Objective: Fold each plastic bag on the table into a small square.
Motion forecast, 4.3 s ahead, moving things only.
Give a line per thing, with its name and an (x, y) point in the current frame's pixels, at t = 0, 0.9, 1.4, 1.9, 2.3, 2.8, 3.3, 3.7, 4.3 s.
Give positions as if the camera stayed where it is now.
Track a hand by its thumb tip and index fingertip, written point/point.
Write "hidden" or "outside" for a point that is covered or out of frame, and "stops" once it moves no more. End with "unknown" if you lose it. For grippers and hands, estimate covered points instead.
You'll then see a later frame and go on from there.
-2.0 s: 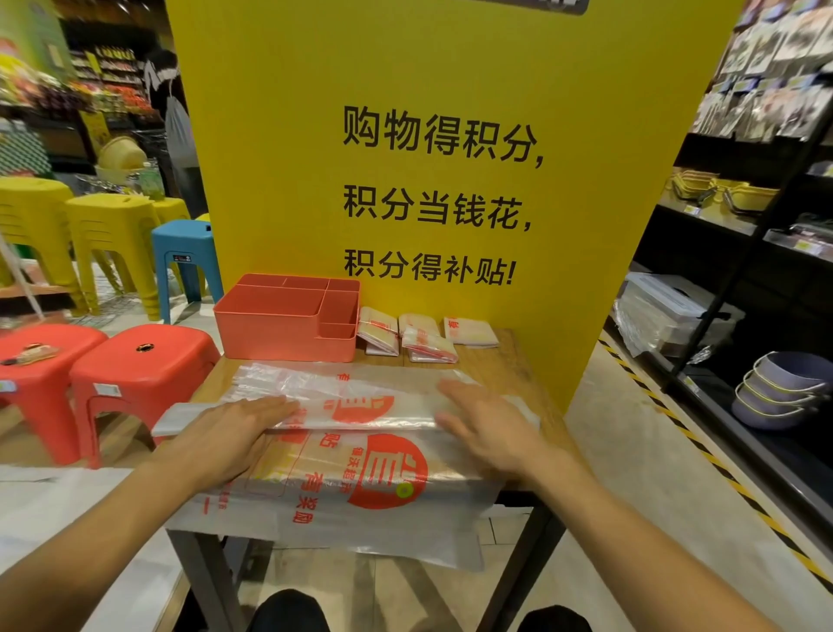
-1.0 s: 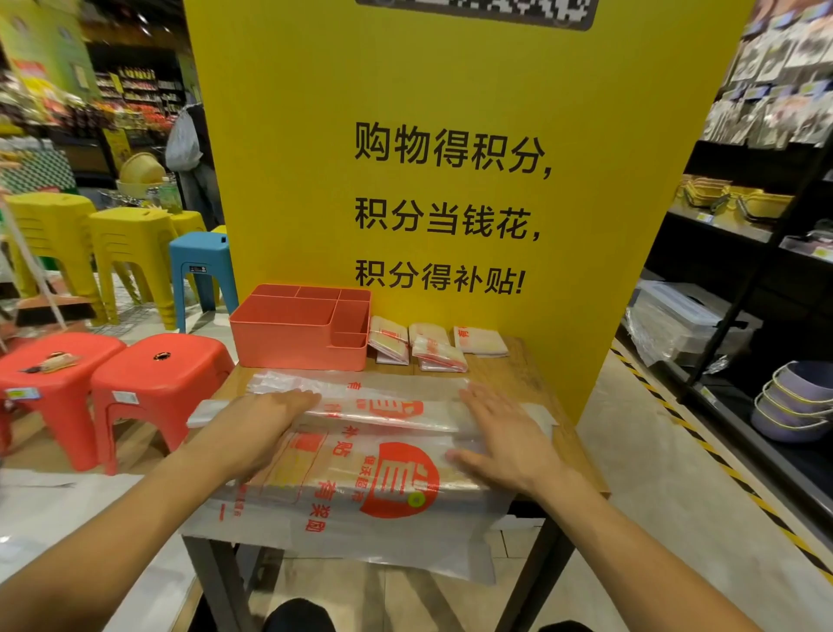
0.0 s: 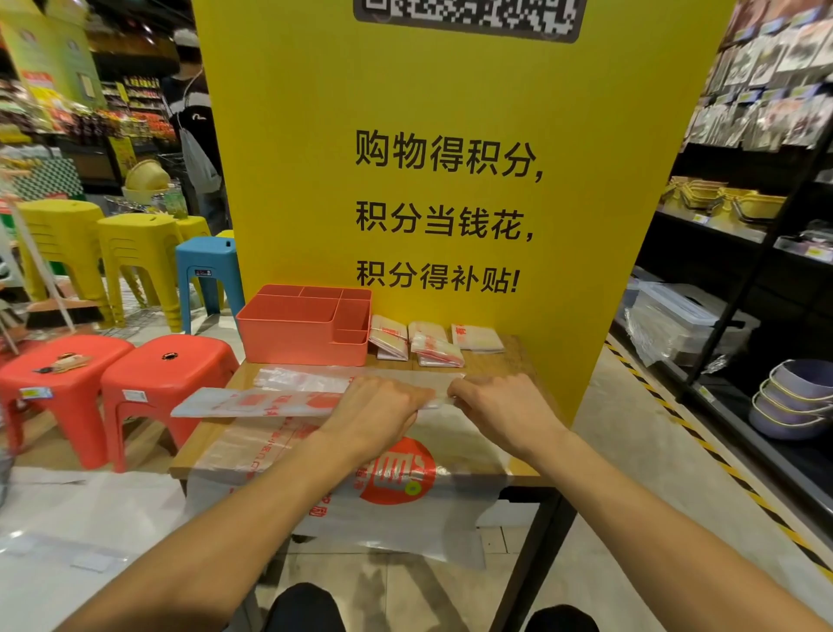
translucent plastic bag with red print: (336, 404) (312, 441) (320, 445) (311, 445) (303, 434) (285, 446) (330, 439) (379, 438) (395, 458)
left hand: (407, 405)/(426, 397) (382, 491)/(392, 449) (376, 495)/(384, 474) (356, 497)/(357, 482) (344, 480)/(349, 469) (289, 511)/(299, 479) (330, 488)/(321, 501) (380, 484)/(371, 505) (385, 488)/(370, 474)
right hand: (462, 402)/(461, 399) (396, 444)/(389, 423) (407, 436)/(393, 423) (401, 436)/(376, 427) (373, 494)/(360, 454) (337, 473)/(318, 461) (349, 480)/(356, 483) (398, 480)/(404, 495) (415, 479)/(420, 509)

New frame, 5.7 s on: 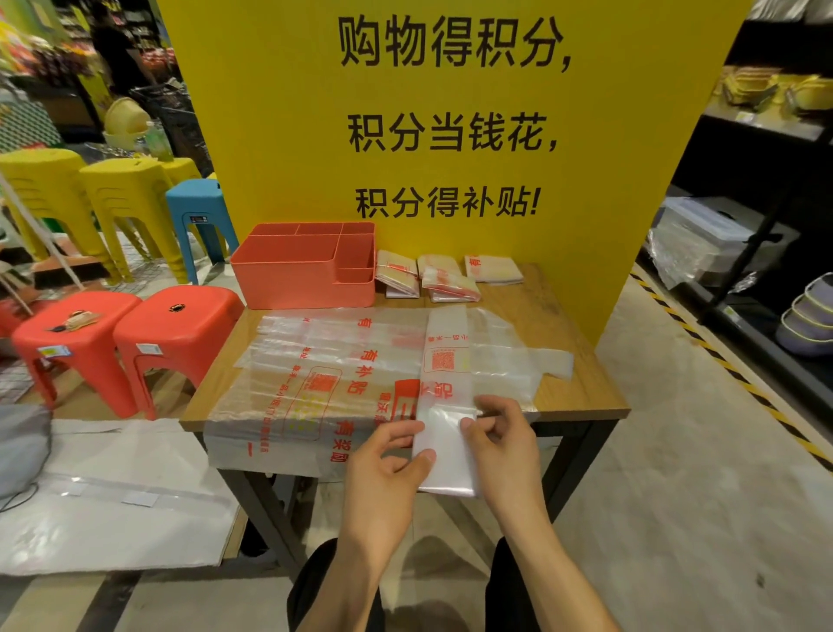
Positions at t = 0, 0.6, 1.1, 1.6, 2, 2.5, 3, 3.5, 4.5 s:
translucent plastic bag with red print: (446, 424) (439, 420) (445, 386) (442, 379) (444, 386) (444, 357) (443, 359) (450, 343) (441, 338)
left hand: (431, 456)/(426, 428) (408, 423)/(418, 407) (432, 412)/(430, 412) (426, 393)/(429, 401) (428, 397)/(407, 380) (436, 366)/(419, 360) (416, 363)/(400, 345) (405, 356)/(415, 332) (425, 348)/(422, 347)
right hand: (468, 418)/(479, 398) (463, 429)/(454, 406) (454, 412)/(451, 412) (464, 397)/(454, 421) (467, 399)/(478, 385) (472, 371)/(478, 358) (479, 372)/(458, 352) (473, 354)/(461, 348) (447, 330)/(472, 326)

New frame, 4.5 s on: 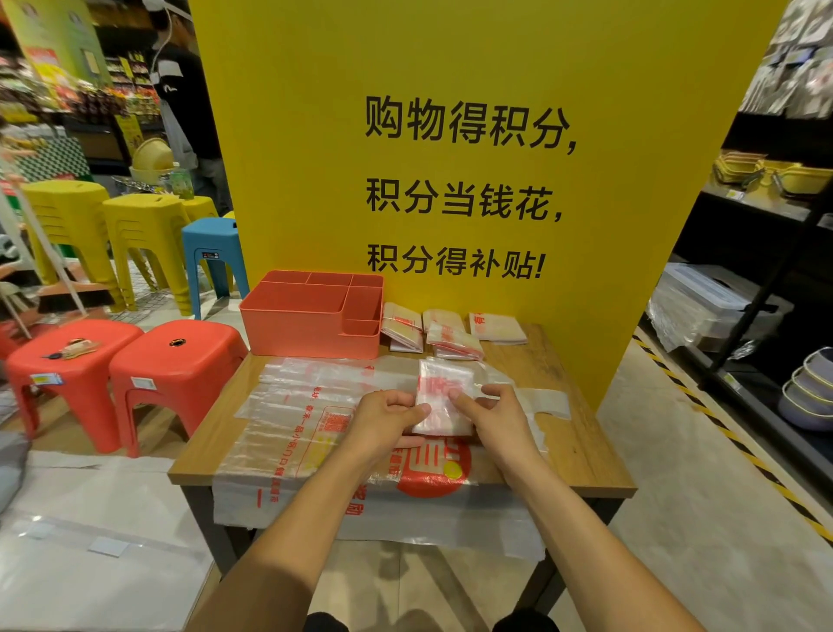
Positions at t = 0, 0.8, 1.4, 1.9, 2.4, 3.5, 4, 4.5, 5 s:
translucent plastic bag with red print: (444, 399) (430, 417) (429, 424) (431, 419) (437, 423) (502, 341) (504, 347) (511, 347) (511, 347)
left hand: (427, 408)/(424, 406) (422, 409)/(420, 409) (420, 409)/(413, 409) (416, 415)/(404, 403) (418, 414)/(407, 407) (401, 411)/(412, 402) (399, 412)/(410, 403) (407, 405)/(410, 397) (405, 488)/(406, 448)
right hand: (451, 391)/(476, 387) (444, 379)/(442, 399) (443, 388)/(446, 399) (430, 440)/(428, 405) (422, 456)/(426, 411) (528, 354)/(521, 349) (515, 351)/(520, 351) (460, 488)/(463, 434) (452, 563)/(472, 455)

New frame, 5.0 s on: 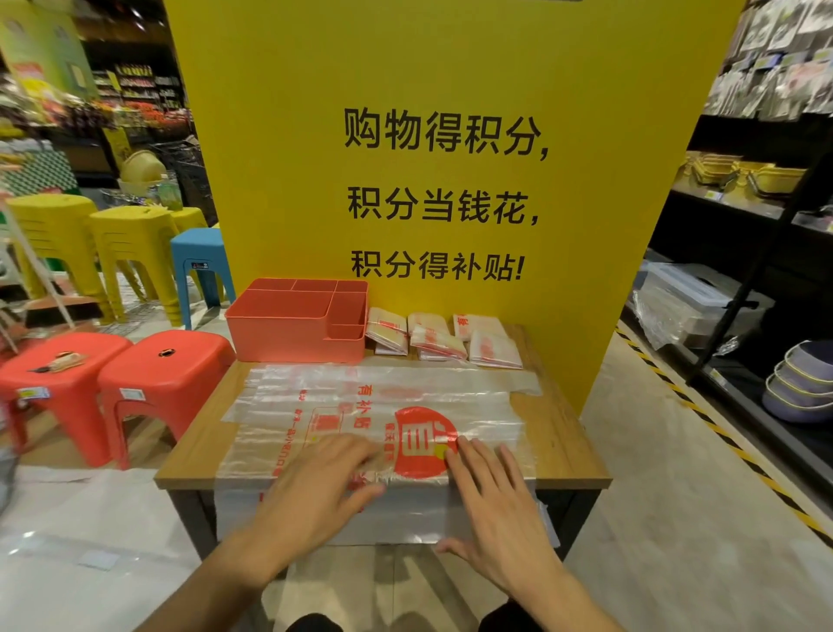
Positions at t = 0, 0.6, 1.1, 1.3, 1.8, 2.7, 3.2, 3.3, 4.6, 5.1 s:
translucent plastic bag with red print: (380, 440) (379, 429) (376, 419) (381, 417) (381, 414) (387, 413) (385, 411) (385, 409) (394, 410) (392, 409)
left hand: (386, 484)/(388, 446) (342, 526)/(366, 445) (327, 505)/(341, 452) (304, 499)/(316, 468) (255, 462)/(239, 478) (251, 473)/(271, 458) (376, 493)/(393, 453) (367, 488)/(388, 457) (306, 449)/(308, 437) (317, 449)/(333, 428)
right hand: (435, 557)/(454, 452) (452, 509)/(447, 449) (477, 476)/(483, 475) (489, 459)/(497, 469) (521, 445)/(527, 447) (450, 477)/(451, 429) (454, 481)/(442, 431) (455, 480)/(442, 430) (494, 435)/(497, 432) (387, 485)/(386, 435)

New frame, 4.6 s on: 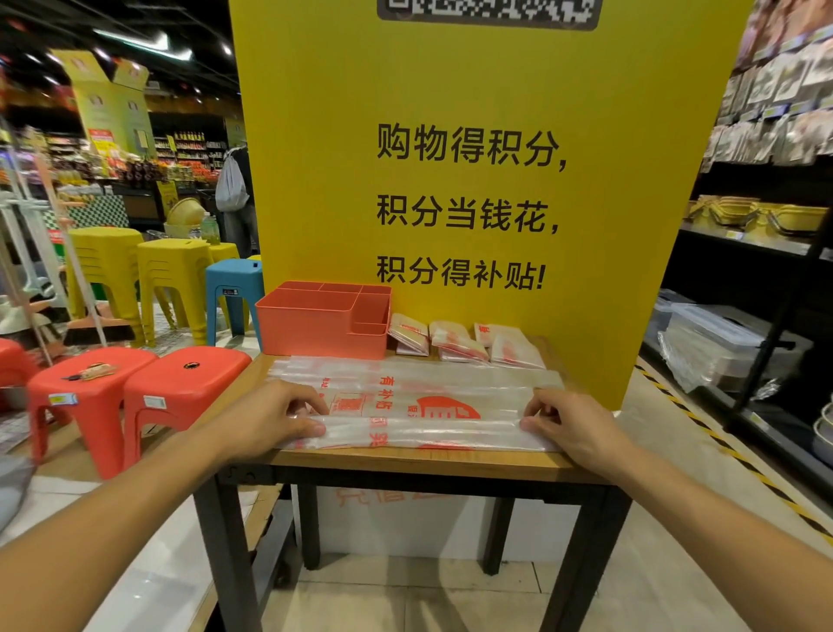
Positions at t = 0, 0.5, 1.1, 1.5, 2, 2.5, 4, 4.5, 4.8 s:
left hand: (326, 425)/(328, 415) (337, 426)/(354, 408) (319, 453)/(329, 411) (290, 434)/(307, 428) (285, 414)/(293, 405) (297, 417)/(302, 399) (306, 457)/(319, 426) (306, 410)/(309, 402) (303, 402)/(303, 381)
right hand: (518, 423)/(522, 422) (407, 456)/(407, 416) (473, 464)/(474, 413) (526, 460)/(517, 436) (536, 417)/(529, 400) (493, 435)/(484, 411) (497, 435)/(492, 420) (504, 402)/(499, 401) (495, 401)/(491, 401)

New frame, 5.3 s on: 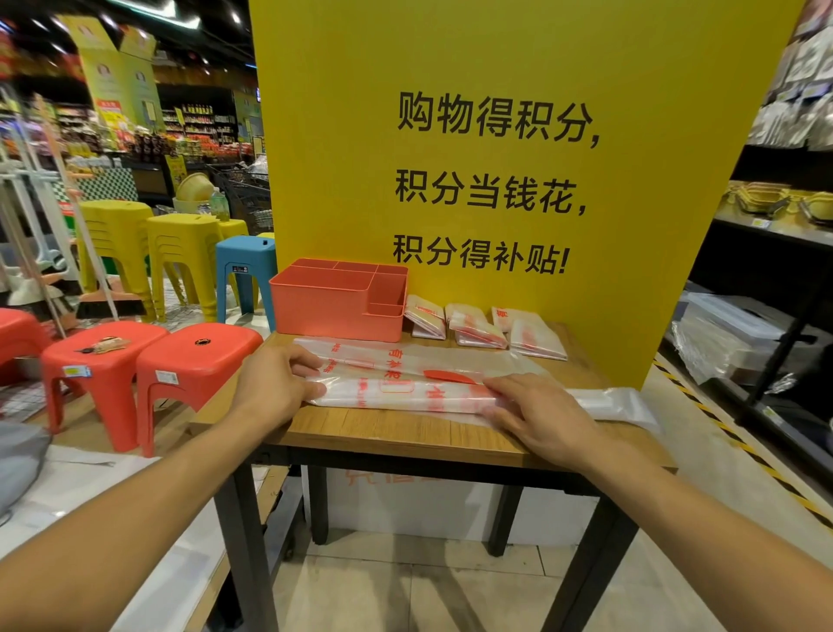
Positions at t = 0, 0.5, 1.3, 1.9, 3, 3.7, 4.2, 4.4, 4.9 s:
translucent plastic bag with red print: (423, 384) (421, 381) (413, 387) (410, 390) (408, 394) (362, 388) stops
left hand: (322, 392)/(318, 367) (304, 371)/(312, 370) (378, 413)/(369, 378) (335, 415)/(336, 380) (314, 389)/(343, 365) (420, 443)/(416, 437) (492, 474)/(466, 450) (497, 458)/(465, 454) (460, 416)/(448, 393)
right hand: (479, 408)/(477, 376) (426, 415)/(435, 378) (433, 425)/(444, 381) (530, 431)/(532, 391) (530, 448)/(520, 405) (481, 452)/(464, 437) (514, 449)/(493, 434) (524, 443)/(510, 422) (474, 415)/(484, 375)

